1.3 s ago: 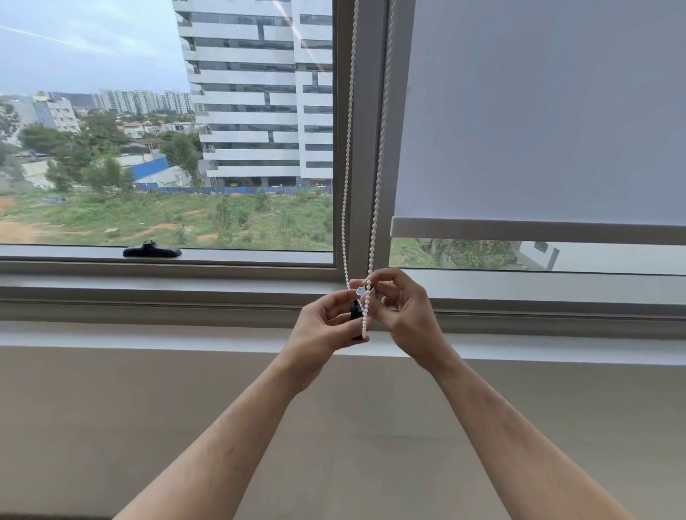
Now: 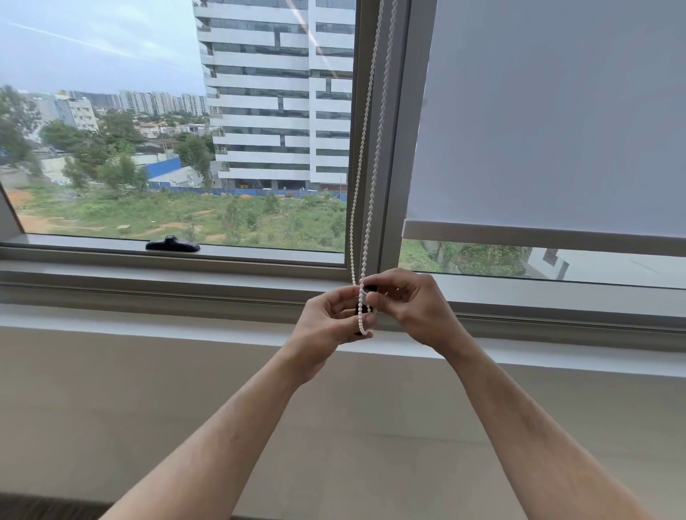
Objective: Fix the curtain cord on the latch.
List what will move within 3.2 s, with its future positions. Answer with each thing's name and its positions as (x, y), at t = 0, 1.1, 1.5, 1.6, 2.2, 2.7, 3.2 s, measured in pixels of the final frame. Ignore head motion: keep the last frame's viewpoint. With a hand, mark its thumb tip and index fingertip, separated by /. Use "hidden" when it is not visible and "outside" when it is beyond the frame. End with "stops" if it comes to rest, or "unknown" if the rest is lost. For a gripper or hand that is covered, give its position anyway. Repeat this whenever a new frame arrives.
white beaded blind cord: (370, 209) (360, 205) (340, 203) (344, 204) (371, 212) (372, 215) (370, 207)
black and silver cord weight: (363, 310) (364, 310) (362, 310) (362, 313) (360, 335) (358, 354) (363, 348)
left hand: (376, 321)/(373, 297) (369, 313)/(377, 297) (367, 316)/(371, 290) (363, 318)/(363, 288) (363, 337)/(344, 328) (362, 357)/(345, 347) (348, 363)/(341, 353)
right hand: (364, 298)/(360, 281) (365, 293)/(367, 291) (363, 296)/(362, 285) (364, 303)/(362, 279) (357, 337)/(363, 316) (358, 356)/(361, 343) (362, 353)/(370, 330)

